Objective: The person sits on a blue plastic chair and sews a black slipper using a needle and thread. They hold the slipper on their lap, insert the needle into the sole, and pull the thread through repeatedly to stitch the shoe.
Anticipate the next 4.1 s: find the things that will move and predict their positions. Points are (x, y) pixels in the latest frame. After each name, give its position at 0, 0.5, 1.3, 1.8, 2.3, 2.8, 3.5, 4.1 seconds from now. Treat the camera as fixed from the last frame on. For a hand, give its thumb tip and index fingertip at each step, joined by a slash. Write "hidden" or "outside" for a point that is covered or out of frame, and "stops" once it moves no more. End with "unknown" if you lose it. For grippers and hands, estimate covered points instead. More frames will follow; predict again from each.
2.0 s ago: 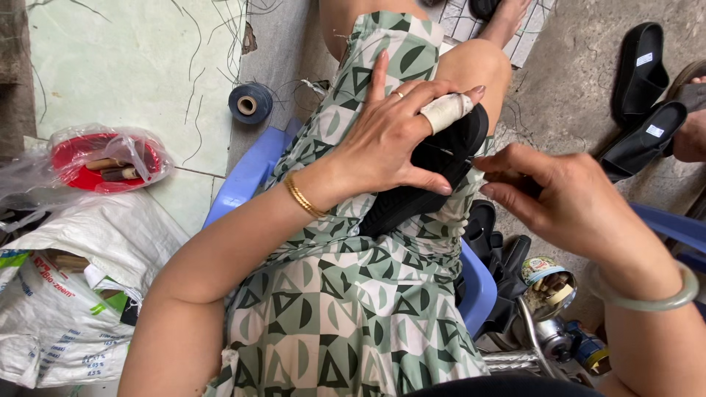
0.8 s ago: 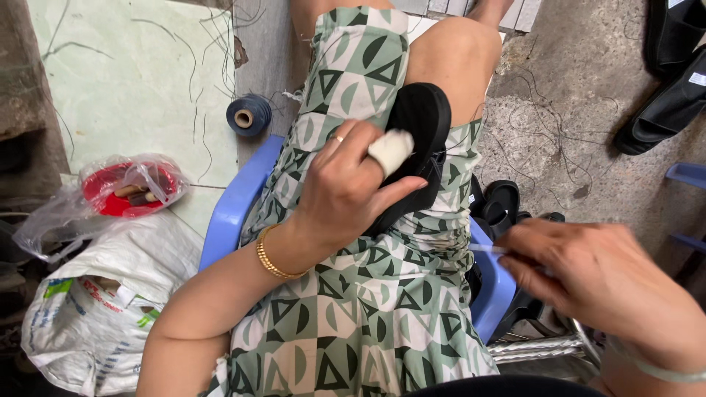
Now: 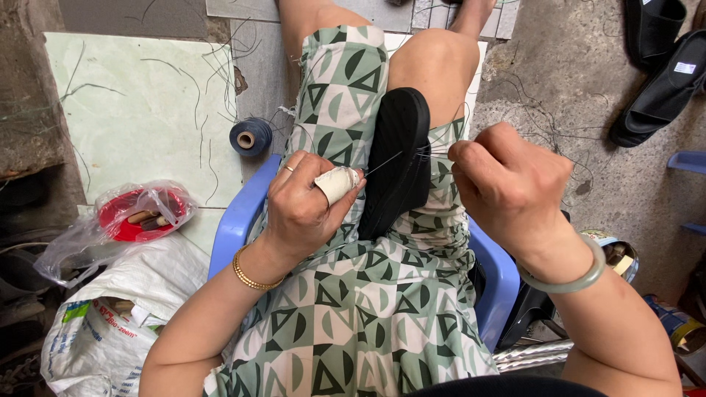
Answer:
black slide slipper: (397, 160) (397, 160) (397, 160) (397, 160) (397, 160) (404, 214) (406, 180) (481, 174)
wooden-handled sewing awl: (453, 204) (425, 239) hidden hidden (538, 190) (518, 189) (478, 189) (519, 217)
red thread snips: hidden hidden (471, 142) (455, 133) (562, 136) (546, 143) (512, 159) (559, 175)
dark sewing thread: (384, 164) (398, 188) hidden hidden hidden hidden (401, 156) hidden
left hand: (362, 177)/(345, 186) (387, 311)/(378, 311) (257, 121)/(234, 87) (379, 103)/(358, 79) (496, 183)/(485, 164) (492, 172)/(440, 175) (298, 97)/(295, 64) (498, 230)/(500, 236)
right hand: (486, 149)/(464, 165) (395, 246)/(406, 260) (520, 150)/(514, 153) (446, 143)/(453, 146) (560, 147)/(564, 131) (457, 164)/(470, 179) (462, 149)/(464, 117) (518, 193)/(518, 174)

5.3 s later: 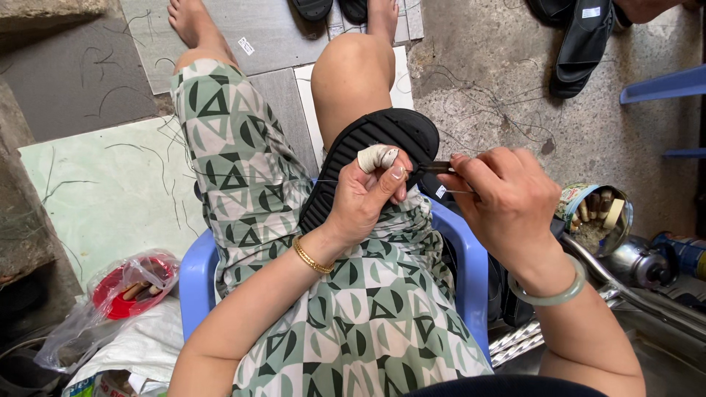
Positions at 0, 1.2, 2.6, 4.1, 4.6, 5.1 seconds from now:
black slide slipper: (373, 149) (638, 182) (553, 248) (538, 260) hidden hidden
wooden-handled sewing awl: hidden hidden (561, 306) (563, 331) (466, 165) (367, 16)
red thread snips: (439, 168) outside (633, 284) (578, 308) (469, 122) (449, 107)
left hand: (406, 171)/(410, 176) (215, 147)/(211, 168) (235, 148)/(229, 155) (258, 159)/(258, 160) (247, 164)/(246, 166) outside
right hand: (449, 168)/(459, 169) outside (583, 284)/(598, 292) (581, 306)/(585, 310) (464, 139)/(464, 140) outside

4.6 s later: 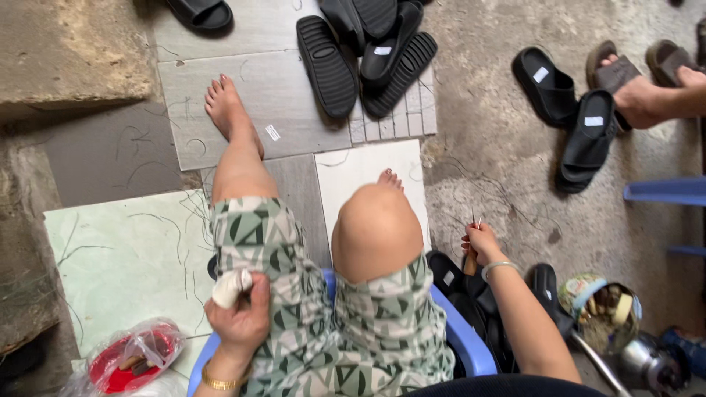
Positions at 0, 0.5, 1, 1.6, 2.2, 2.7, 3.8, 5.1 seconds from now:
wooden-handled sewing awl: (470, 258) (382, 119) (394, 193) (387, 123) hidden hidden hidden hidden
black slide slipper: (388, 46) (355, 8) (317, 74) stops
black slide slipper: (327, 66) (327, 66) (327, 66) (327, 66) (320, 61) (300, 170) stops
black slide slipper: (404, 75) (404, 75) (404, 75) (404, 75) (404, 75) (393, 79) (378, 142) (314, 273)
left hand: (261, 285)/(258, 284) (226, 68)/(214, 57) (217, 67)/(207, 75) (218, 68)/(207, 78) (217, 67)/(208, 74) (218, 71)/(208, 77) (316, 343)/(283, 304) (322, 368)/(295, 352)
right hand: (469, 232)/(468, 234) (381, 70)/(385, 84) (381, 163)/(381, 167) (383, 92)/(389, 97) (345, 106)/(346, 87) (403, 84)/(402, 76) (370, 234)/(390, 218) (334, 345)/(293, 334)

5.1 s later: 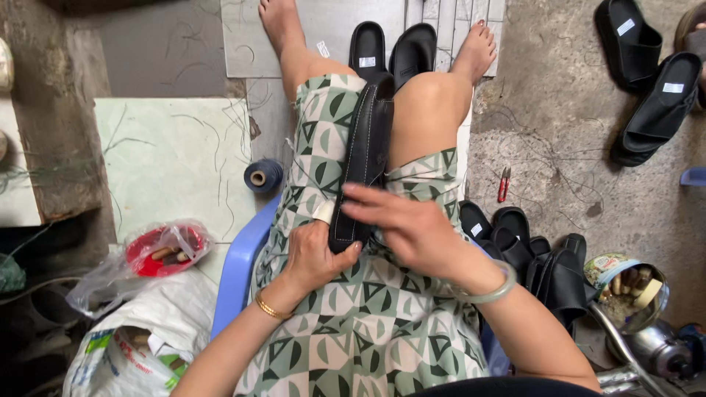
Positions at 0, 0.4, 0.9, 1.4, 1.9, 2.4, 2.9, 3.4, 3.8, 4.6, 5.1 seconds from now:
wooden-handled sewing awl: hidden hidden (439, 163) (433, 195) (428, 227) (425, 230) (422, 238) (419, 247) (415, 245) (385, 225) (493, 243)
black slide slipper: (363, 163) (371, 161) (387, 151) (387, 140) (380, 140) (386, 140) (385, 136) (375, 143) stops
dark sewing thread: hidden hidden hidden (314, 174) (314, 174) (314, 174) (314, 174) (325, 208) (336, 246) (356, 221) (356, 229)
left hand: (359, 251)/(333, 237) (373, 258)/(338, 232) (385, 251)/(360, 190) (394, 232)/(356, 173) (389, 233)/(354, 175) (388, 230)/(359, 176) (378, 233)/(356, 173) (333, 265)/(348, 255) (307, 270)/(298, 249) (348, 242)/(344, 242) (328, 239)/(333, 221)
right hand: (390, 206)/(354, 182) (432, 180)/(397, 146) (453, 153)/(459, 135) (429, 258)/(407, 227) (421, 254)/(393, 225) (435, 249)/(392, 221) (403, 237)/(379, 202) (365, 276)/(352, 243) (369, 281)/(383, 291) (397, 239)/(379, 219) (491, 260)/(463, 211)

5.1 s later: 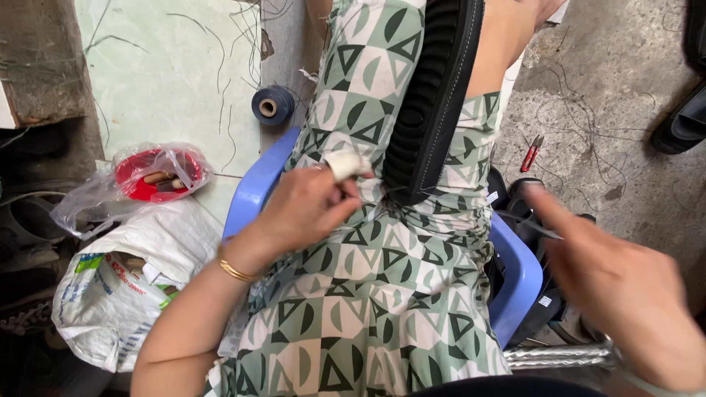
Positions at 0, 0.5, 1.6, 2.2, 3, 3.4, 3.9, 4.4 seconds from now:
wooden-handled sewing awl: (552, 234) (497, 231) (505, 219) hidden hidden (487, 205) (479, 200) (472, 195)
black slide slipper: (432, 99) (432, 99) (432, 99) (440, 94) (442, 90) (445, 94) stops
dark sewing thread: (392, 192) (316, 181) (455, 156) outside hidden hidden hidden hidden
left hand: (361, 199)/(370, 180) (155, 179)/(136, 169) (216, 200)/(171, 145) (434, 207)/(418, 122) (421, 221)/(422, 132) (416, 217)/(430, 123) (419, 220)/(429, 121) (422, 212)/(435, 123)
right hand: (543, 252)/(524, 192) (460, 224)/(470, 189) (499, 150)/(475, 161) outside outside (476, 232)/(450, 192) (472, 225)/(444, 186) (469, 213)/(445, 182)

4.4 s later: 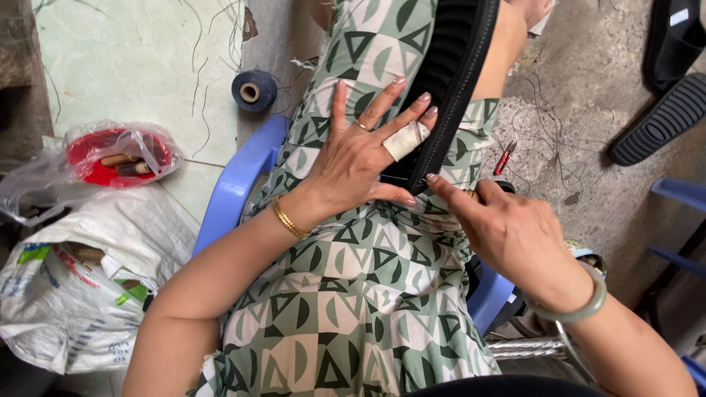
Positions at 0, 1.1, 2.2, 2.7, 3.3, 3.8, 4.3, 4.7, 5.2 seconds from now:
wooden-handled sewing awl: (469, 195) (488, 219) (477, 283) (453, 216) (494, 224) (537, 232) (441, 187) (436, 182) (420, 179)
black slide slipper: (447, 90) (434, 101) (434, 101) (434, 101) (434, 101) (434, 101) (440, 101) (442, 103) (446, 90)
dark sewing thread: hidden hidden (413, 230) (394, 184) (408, 192) (351, 144) (422, 121) stops
left hand: (412, 210)/(435, 121) (394, 245)/(396, 233) (416, 232)/(368, 225) (381, 189)/(355, 193) (334, 145)/(344, 164) (274, 31)/(273, 58) (422, 226)/(401, 119) (416, 215)/(401, 120) (417, 197)/(400, 118)
right hand: (460, 213)/(439, 181) (501, 288)/(506, 294) (478, 281)/(481, 295) (423, 228)/(426, 223) (461, 220)/(470, 198) (556, 209)/(552, 228) (460, 218)/(437, 178) (459, 219)/(436, 179) (431, 210)/(429, 176)

